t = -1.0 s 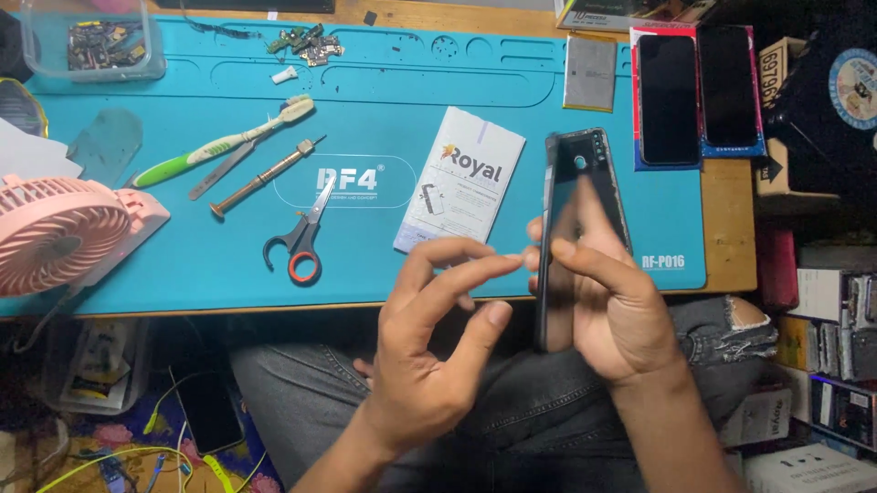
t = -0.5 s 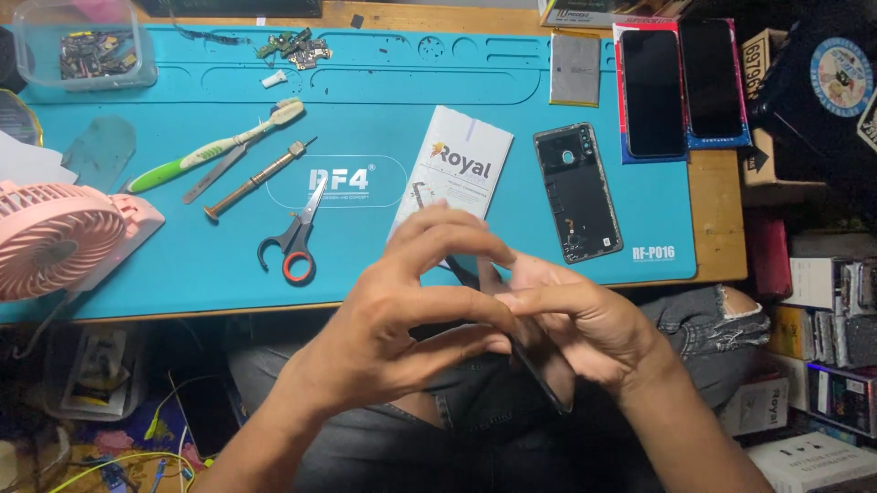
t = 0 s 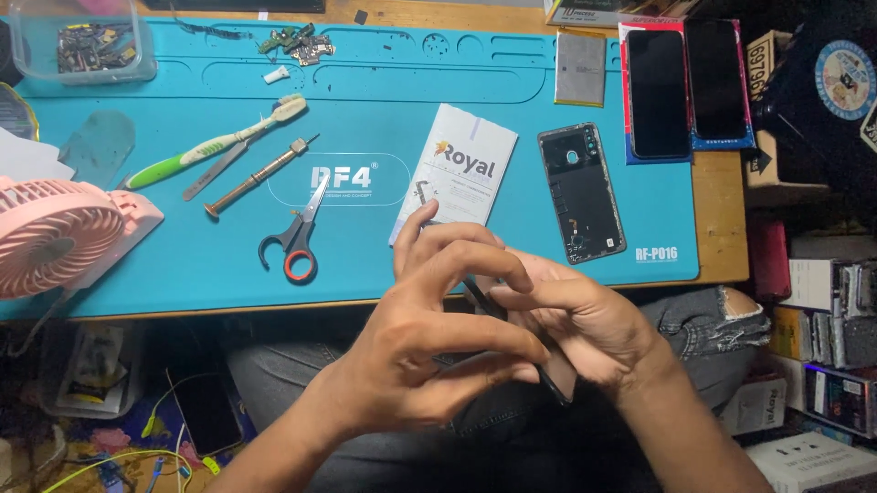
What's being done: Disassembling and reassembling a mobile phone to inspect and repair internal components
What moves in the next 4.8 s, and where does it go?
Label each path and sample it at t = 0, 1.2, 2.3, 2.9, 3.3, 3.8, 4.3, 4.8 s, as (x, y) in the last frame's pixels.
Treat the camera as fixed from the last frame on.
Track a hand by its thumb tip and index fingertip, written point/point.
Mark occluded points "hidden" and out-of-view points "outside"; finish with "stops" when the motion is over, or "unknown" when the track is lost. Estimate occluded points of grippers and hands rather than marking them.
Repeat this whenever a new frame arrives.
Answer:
black smartphone: (518, 333) (528, 237) (484, 257) (500, 275) (500, 282) (502, 285) (506, 283) (511, 278)
left hand: (539, 369)/(541, 361) (442, 259)/(430, 227) (483, 250)/(486, 235) (472, 280)/(474, 255) (483, 284)/(485, 268) (491, 291)/(486, 275) (460, 293)/(446, 238) (435, 288)/(432, 264)
right hand: (494, 291)/(454, 246) (632, 235)/(604, 214) (503, 258)/(509, 235) (528, 281)/(543, 251) (523, 286)/(546, 262) (523, 293)/(548, 271) (529, 287)/(564, 256) (564, 276)/(593, 258)

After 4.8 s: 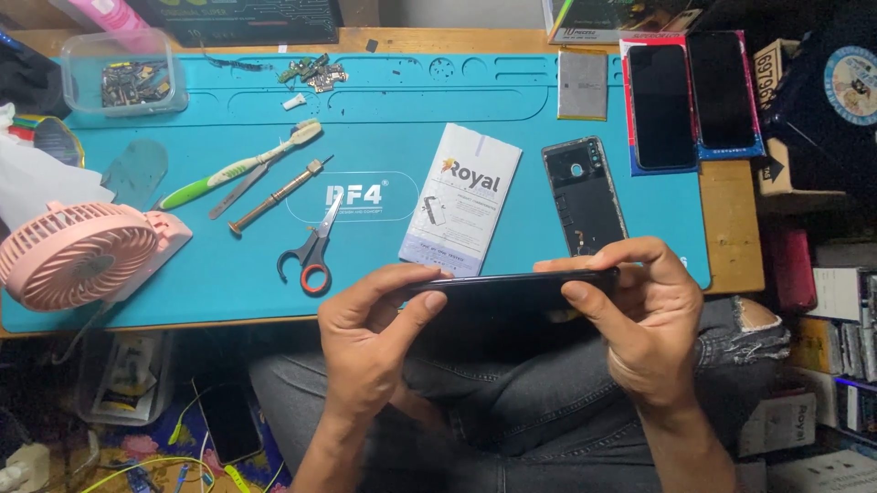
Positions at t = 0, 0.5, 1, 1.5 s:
left hand: (440, 297)/(437, 274) (447, 298)/(438, 269) (486, 293)/(483, 270) (501, 280)/(496, 250)
right hand: (566, 285)/(594, 267) (590, 285)/(616, 264) (525, 327)/(522, 281) (508, 318)/(508, 294)

